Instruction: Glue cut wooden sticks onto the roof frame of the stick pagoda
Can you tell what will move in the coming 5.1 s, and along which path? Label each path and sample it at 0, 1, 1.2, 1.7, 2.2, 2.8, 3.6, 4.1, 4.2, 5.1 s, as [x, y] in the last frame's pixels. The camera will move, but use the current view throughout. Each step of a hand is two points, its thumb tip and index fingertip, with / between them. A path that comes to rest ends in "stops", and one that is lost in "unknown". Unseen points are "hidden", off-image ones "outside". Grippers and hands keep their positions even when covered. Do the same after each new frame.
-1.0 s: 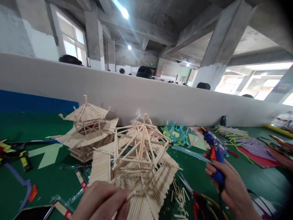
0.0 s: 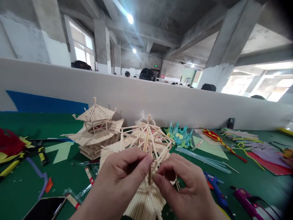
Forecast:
cut wooden stick: [150, 164] [148, 140] [147, 140] [146, 140] [146, 141] [146, 143] [147, 140] [149, 144] [149, 144] [148, 140]
left hand: [153, 160]/[152, 175] [139, 141]/[145, 138] [140, 142]/[146, 138] [139, 143]/[148, 139] [139, 144]/[149, 138] [138, 147]/[147, 142] [136, 151]/[151, 149] [138, 151]/[153, 153] [138, 151]/[153, 153] [135, 153]/[151, 153]
right hand: [156, 177]/[159, 181] [158, 150]/[162, 152] [157, 149]/[162, 149] [154, 146]/[160, 147] [152, 146]/[159, 147] [152, 145]/[158, 148] [156, 145]/[156, 148] [158, 148]/[154, 143] [158, 149]/[154, 145] [153, 141]/[156, 139]

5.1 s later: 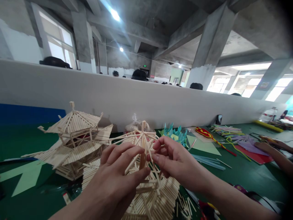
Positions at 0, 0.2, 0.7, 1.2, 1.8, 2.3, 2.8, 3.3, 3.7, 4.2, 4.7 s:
left hand: [129, 175]/[151, 172] [128, 168]/[151, 161] [133, 164]/[152, 157] [133, 165]/[153, 156] [133, 165]/[154, 160] [133, 165]/[152, 163] stops
right hand: [152, 156]/[155, 152] [151, 151]/[154, 147] [144, 144]/[149, 142] [143, 146]/[150, 140] [143, 145]/[149, 142] [143, 147]/[149, 144] [142, 145]/[149, 141] [142, 146]/[149, 141] [144, 142]/[148, 154] [143, 143]/[150, 153] [143, 140]/[147, 153]

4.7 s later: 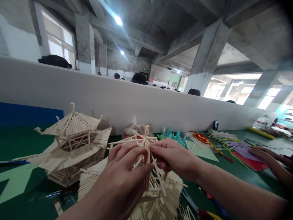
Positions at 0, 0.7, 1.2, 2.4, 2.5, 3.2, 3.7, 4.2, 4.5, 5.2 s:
left hand: [139, 173]/[156, 170] [136, 183]/[155, 177] [143, 181]/[155, 180] [134, 183]/[151, 180] [134, 183]/[151, 180] [133, 185]/[152, 180] [136, 186]/[151, 181] [134, 186]/[153, 182] stops
right hand: [147, 145]/[152, 158] [148, 152]/[154, 162] [154, 166]/[159, 172] [153, 173]/[137, 166] [153, 173]/[138, 167] [151, 174]/[137, 165] [148, 148]/[151, 159] stops

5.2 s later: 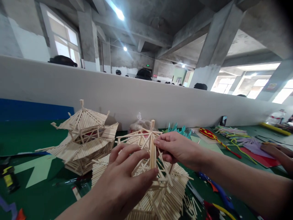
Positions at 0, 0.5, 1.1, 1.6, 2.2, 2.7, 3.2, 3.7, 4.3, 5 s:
left hand: [142, 174]/[159, 173] [140, 175]/[158, 173] [143, 175]/[158, 173] [141, 174]/[157, 173] [139, 177]/[152, 174] [142, 177]/[160, 175] [148, 166]/[162, 158] [145, 146]/[157, 140] [153, 146]/[157, 144] [149, 145]/[157, 142]
right hand: [152, 141]/[157, 152] [153, 137]/[152, 151] [152, 136]/[156, 150] [151, 137]/[157, 150] [164, 134]/[161, 147] [186, 156]/[177, 162] [188, 162]/[180, 168] [180, 159]/[173, 161] [159, 141]/[162, 157] [153, 141]/[159, 156]

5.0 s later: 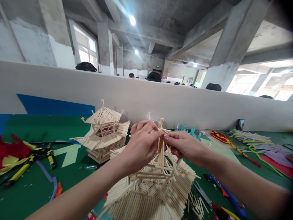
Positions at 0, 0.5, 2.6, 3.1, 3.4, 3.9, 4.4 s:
cut wooden stick: hidden hidden outside outside [222, 182] [173, 164] [167, 152]
right hand: [161, 135]/[167, 148] [162, 136]/[166, 147] outside outside/[189, 213] [221, 181]/[215, 174] [175, 152]/[176, 159] [170, 148]/[174, 156]

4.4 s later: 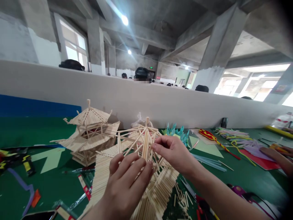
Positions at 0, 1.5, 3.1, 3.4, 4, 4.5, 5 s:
cut wooden stick: [149, 149] [189, 149] hidden hidden hidden hidden hidden
short cut wooden stick: hidden hidden hidden [191, 172] [153, 176] [158, 183] [157, 155]
left hand: [147, 172]/[153, 168] [139, 184]/[151, 180] [132, 177]/[141, 174] [130, 178]/[140, 175] [144, 181]/[158, 189] [153, 190]/[159, 200] [138, 173]/[147, 167]
right hand: [152, 146]/[155, 153] [189, 138]/[187, 142] [176, 187]/[176, 186] [194, 172]/[189, 172] [161, 199]/[157, 196] [159, 180]/[156, 177] [157, 140]/[159, 148]

